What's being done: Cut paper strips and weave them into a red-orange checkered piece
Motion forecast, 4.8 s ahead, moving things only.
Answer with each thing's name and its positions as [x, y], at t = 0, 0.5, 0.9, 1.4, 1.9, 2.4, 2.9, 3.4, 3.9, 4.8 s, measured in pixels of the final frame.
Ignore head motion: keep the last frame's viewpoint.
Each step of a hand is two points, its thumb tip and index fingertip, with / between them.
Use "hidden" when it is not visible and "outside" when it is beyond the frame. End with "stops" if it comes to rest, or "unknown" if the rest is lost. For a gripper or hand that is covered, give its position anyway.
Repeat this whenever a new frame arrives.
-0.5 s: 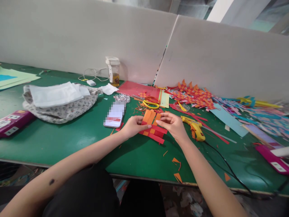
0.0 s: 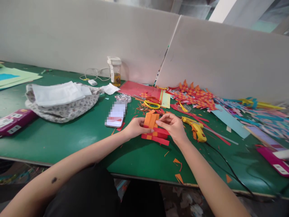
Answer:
red-orange woven paper piece: [154, 129] [151, 127] [150, 127] [151, 126] [153, 133] [153, 132] [150, 124] [151, 125] [150, 126] [154, 122]
left hand: [155, 132]/[155, 123] [154, 123]/[153, 121] [152, 122]/[151, 120] [153, 124]/[152, 120] [155, 131]/[154, 126] [156, 131]/[155, 126] [153, 124]/[151, 117] [153, 121]/[151, 118] [153, 122]/[151, 120] [152, 121]/[149, 120]
right hand: [156, 121]/[162, 120] [156, 125]/[160, 119] [156, 125]/[161, 120] [156, 125]/[161, 120] [154, 125]/[161, 120] [154, 124]/[161, 119] [154, 125]/[160, 117] [156, 122]/[159, 115] [155, 122]/[158, 116] [160, 118]/[165, 108]

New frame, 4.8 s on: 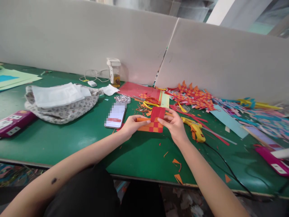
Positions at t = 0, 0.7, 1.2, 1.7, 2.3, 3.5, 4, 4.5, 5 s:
red-orange woven paper piece: [153, 122] [148, 123] [148, 122] [146, 123] [146, 124] [153, 127] [149, 130] [149, 129] [149, 132]
left hand: [151, 122]/[148, 121] [150, 123]/[149, 121] [151, 126]/[150, 118] [147, 117]/[149, 118] [148, 116]/[149, 119] [148, 125]/[152, 123] [153, 126]/[151, 125] [153, 123]/[152, 122] [153, 128]/[150, 124]
right hand: [159, 118]/[164, 109] [154, 125]/[156, 117] [151, 128]/[151, 118] [150, 128]/[150, 119] [151, 127]/[152, 117] [157, 125]/[157, 126] [155, 123]/[156, 123] [154, 122]/[158, 123] [153, 123]/[158, 124]

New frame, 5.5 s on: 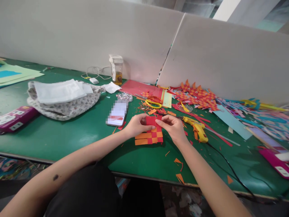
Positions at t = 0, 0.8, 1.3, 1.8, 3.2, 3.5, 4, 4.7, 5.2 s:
red-orange woven paper piece: [151, 132] [153, 128] [154, 130] [154, 129] [154, 115] [155, 121] [154, 123] [155, 121] [156, 125]
left hand: [156, 128]/[150, 123] [156, 127]/[150, 119] [155, 130]/[149, 121] [155, 128]/[149, 120] [149, 119]/[146, 109] [149, 123]/[148, 114] [152, 118]/[149, 121] [151, 121]/[151, 117] [153, 123]/[151, 118]
right hand: [156, 121]/[161, 122] [157, 122]/[162, 115] [158, 122]/[162, 114] [157, 124]/[160, 113] [159, 120]/[161, 112] [158, 121]/[159, 120] [158, 122]/[159, 122] [158, 121]/[160, 121] [157, 122]/[157, 121]

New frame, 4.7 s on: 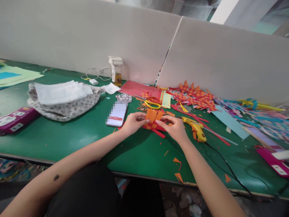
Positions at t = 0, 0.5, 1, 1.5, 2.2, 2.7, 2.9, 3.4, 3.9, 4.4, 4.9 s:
red-orange woven paper piece: [154, 122] [155, 125] [157, 127] [157, 128] [158, 129] [158, 128] [160, 126] [160, 127] [155, 125] stops
left hand: [150, 121]/[150, 118] [152, 123]/[150, 118] [152, 121]/[153, 119] [151, 121]/[154, 120] [151, 122]/[154, 119] [152, 121]/[153, 119] [153, 121]/[154, 120] [156, 125]/[156, 123] [155, 124]/[153, 118] [154, 122]/[153, 120] [153, 120]/[151, 121]
right hand: [157, 121]/[159, 121] [156, 123]/[156, 121] [156, 121]/[157, 121] [156, 121]/[156, 121] [156, 122]/[157, 120] [157, 120]/[158, 119] [158, 120]/[159, 119] [157, 121]/[159, 122] [159, 121]/[160, 113] [158, 123]/[159, 114] [159, 120]/[162, 113]

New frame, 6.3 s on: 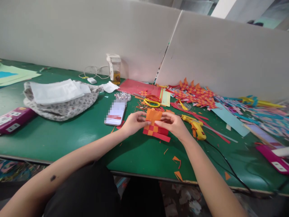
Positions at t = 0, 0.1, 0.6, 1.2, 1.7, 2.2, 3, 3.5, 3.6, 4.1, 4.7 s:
red-orange woven paper piece: [155, 125] [157, 128] [159, 130] [159, 131] [162, 127] [162, 127] [155, 126] [153, 127] [152, 126] [151, 125] [150, 119]
left hand: [152, 123]/[149, 117] [153, 126]/[150, 119] [154, 127]/[149, 123] [154, 128]/[144, 124] [154, 129]/[145, 123] [153, 128]/[147, 124] [154, 127]/[151, 121] [154, 124]/[152, 123] [153, 124]/[151, 123] [152, 120]/[151, 120] [149, 115]/[149, 113]
right hand: [156, 123]/[156, 116] [155, 123]/[155, 117] [155, 123]/[155, 123] [154, 122]/[156, 124] [158, 119]/[159, 118] [158, 119]/[158, 118] [156, 120]/[158, 115] [155, 122]/[157, 114] [156, 122]/[157, 113] [157, 123]/[158, 111] [158, 121]/[161, 111]

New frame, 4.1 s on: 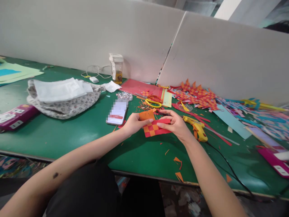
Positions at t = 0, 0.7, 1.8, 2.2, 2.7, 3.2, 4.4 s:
red-orange woven paper piece: [153, 125] [152, 119] [154, 127] [156, 120] [157, 121] [156, 125] [151, 134]
left hand: [154, 120]/[153, 120] [151, 115]/[151, 113] [155, 122]/[154, 122] [156, 127]/[153, 117] [154, 123]/[153, 121] [155, 123]/[153, 122] [146, 119]/[145, 120]
right hand: [158, 123]/[160, 112] [160, 122]/[163, 111] [156, 125]/[158, 125] [158, 120]/[160, 120] [158, 121]/[160, 121] [155, 127]/[156, 127] [152, 132]/[155, 134]

